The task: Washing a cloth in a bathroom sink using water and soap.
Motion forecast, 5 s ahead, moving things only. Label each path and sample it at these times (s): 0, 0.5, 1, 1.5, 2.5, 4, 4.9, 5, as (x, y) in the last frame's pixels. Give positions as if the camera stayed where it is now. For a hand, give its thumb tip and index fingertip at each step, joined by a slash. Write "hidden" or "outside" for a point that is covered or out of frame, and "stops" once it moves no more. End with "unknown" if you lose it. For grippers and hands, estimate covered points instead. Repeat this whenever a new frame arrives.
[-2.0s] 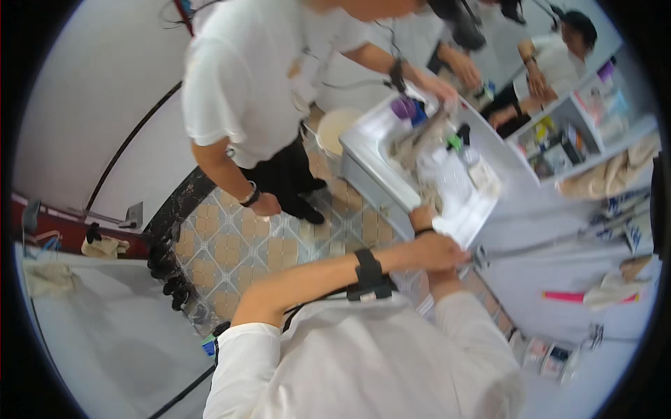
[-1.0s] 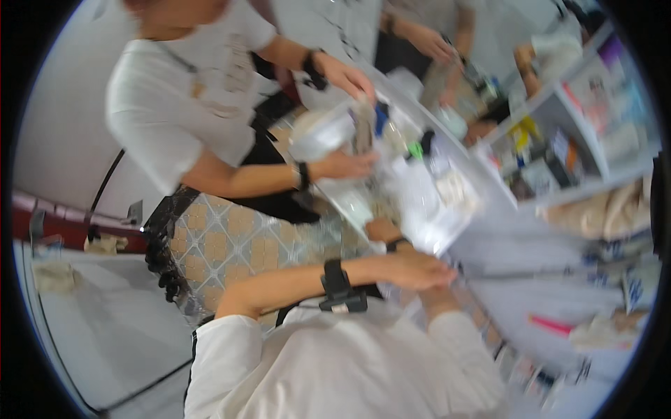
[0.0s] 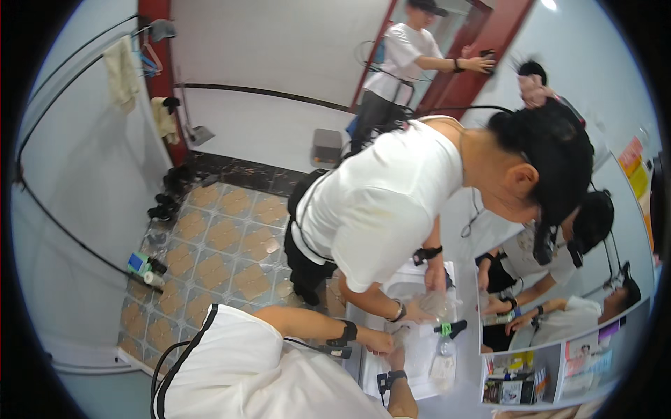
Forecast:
beige washcloth: (397, 339) (386, 345) (417, 341) (396, 343) hidden (417, 336) (417, 360) (417, 358)
left hand: (391, 349)/(386, 353) (359, 338)/(354, 342) (395, 357)/(392, 361) (385, 344)/(381, 348) (395, 351)/(392, 353) (383, 365)/(382, 363) (404, 355)/(406, 354) (401, 354)/(403, 353)
right hand: (387, 345)/(395, 343) (381, 339)/(388, 337) (449, 330)/(444, 331) (412, 326)/(412, 327) (444, 322)/(439, 321) (448, 337)/(442, 334) (441, 349)/(432, 350) (441, 350)/(432, 348)

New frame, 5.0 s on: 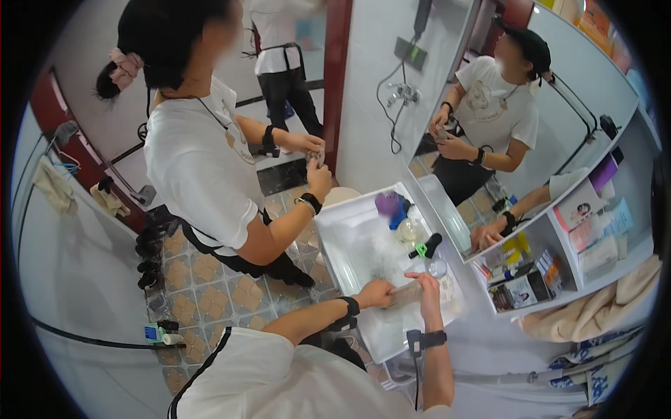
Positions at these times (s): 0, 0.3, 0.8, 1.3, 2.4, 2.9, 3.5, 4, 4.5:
beige washcloth: (405, 293) (407, 285) (406, 277) (396, 279) (393, 273) (378, 267) (382, 280) (390, 272) (378, 274)
left hand: (391, 296)/(393, 294) (380, 290)/(384, 284) (392, 255)/(390, 254) (395, 246)/(398, 247) (405, 249)/(395, 253) (379, 258)/(378, 249) (390, 274)/(388, 273) (396, 270)/(394, 261) (373, 261)/(373, 255)
right hand: (422, 275)/(412, 278) (437, 265)/(425, 263) (435, 263)/(434, 262) (415, 274)/(415, 270) (418, 267)/(408, 263) (401, 279)/(386, 275) (385, 277)/(377, 277) (395, 268)/(389, 263) (395, 278)/(381, 283)

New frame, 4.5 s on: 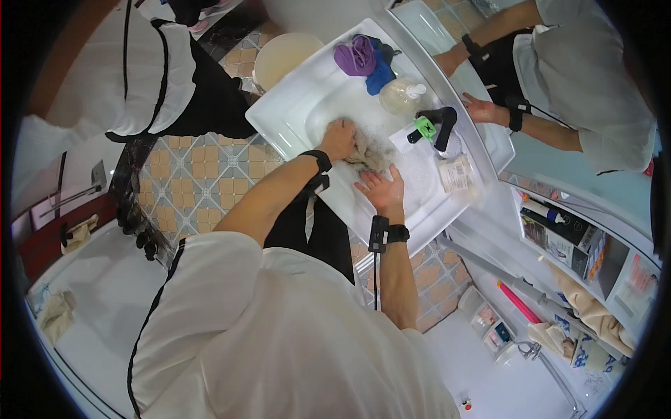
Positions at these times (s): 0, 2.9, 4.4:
left hand: (355, 136)/(352, 127) (385, 155)/(380, 142) (381, 141)/(378, 136)
right hand: (391, 161)/(373, 163) (379, 154)/(368, 144) (378, 143)/(367, 134)

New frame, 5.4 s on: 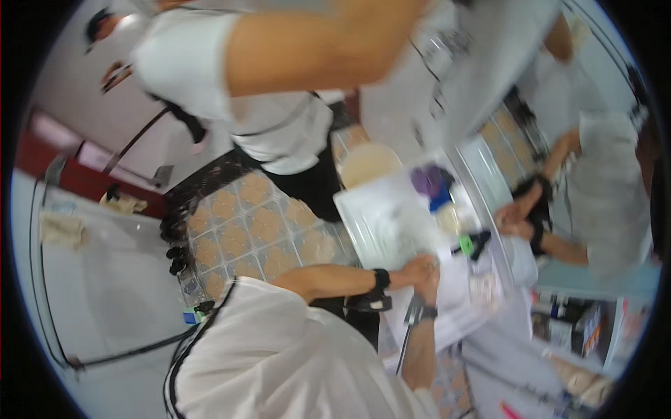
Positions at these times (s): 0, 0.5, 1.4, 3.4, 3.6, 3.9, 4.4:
beige washcloth: (430, 267) (418, 277) (413, 266) (407, 284) (419, 283) (425, 277) (415, 275)
left hand: (432, 270)/(434, 265) (429, 261)/(429, 259) (399, 253)/(398, 252) (412, 272)/(410, 269) (424, 283)/(422, 278) (438, 275)/(432, 268) (423, 261)/(417, 250)
right hand: (422, 267)/(422, 259) (421, 273)/(420, 266) (418, 290)/(425, 275) (397, 287)/(409, 278) (427, 276)/(414, 269) (434, 277)/(426, 267) (437, 282)/(421, 277)

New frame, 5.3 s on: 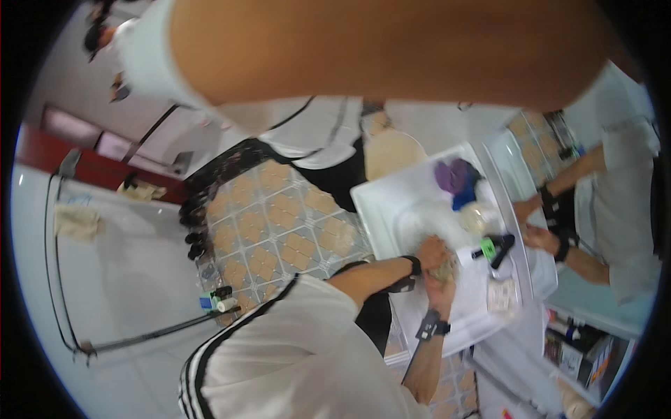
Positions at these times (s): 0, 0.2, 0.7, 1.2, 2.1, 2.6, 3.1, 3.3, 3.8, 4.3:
beige washcloth: (443, 268) (443, 265) (454, 265) (460, 245) (457, 266) (464, 253) (465, 257) (467, 270) (459, 256) (460, 266)
left hand: (449, 252)/(442, 246) (440, 240)/(434, 232) (457, 265)/(463, 262) (442, 239)/(445, 228) (466, 256)/(470, 251) (461, 260)/(456, 239) (461, 235)/(469, 248) (473, 243)/(478, 253) (466, 247)/(467, 236) (466, 238)/(471, 233)
right hand: (449, 265)/(447, 255) (459, 274)/(449, 269) (441, 259)/(445, 255) (465, 262)/(481, 244) (470, 256)/(456, 249) (463, 250)/(450, 242) (481, 251)/(467, 248) (483, 267)/(470, 266) (448, 258)/(453, 263) (475, 268)/(455, 263)

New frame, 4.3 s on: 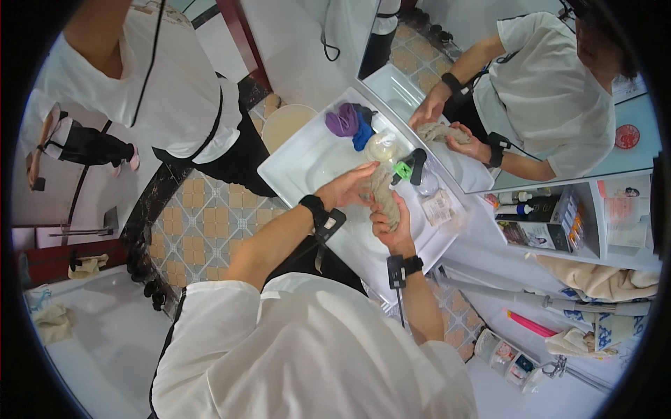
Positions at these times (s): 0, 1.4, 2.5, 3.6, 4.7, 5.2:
beige washcloth: (382, 194) (397, 191) (378, 206) (376, 222) (402, 255) (400, 255)
left hand: (374, 166)/(380, 162) (402, 160)/(417, 158) (396, 183)/(390, 180) (389, 195)/(386, 194) (355, 201)/(354, 196) (357, 201)/(356, 198)
right hand: (396, 189)/(374, 193) (413, 188)/(392, 184) (375, 203)/(369, 206) (365, 219)/(366, 225) (394, 254)/(401, 259) (392, 254)/(400, 260)

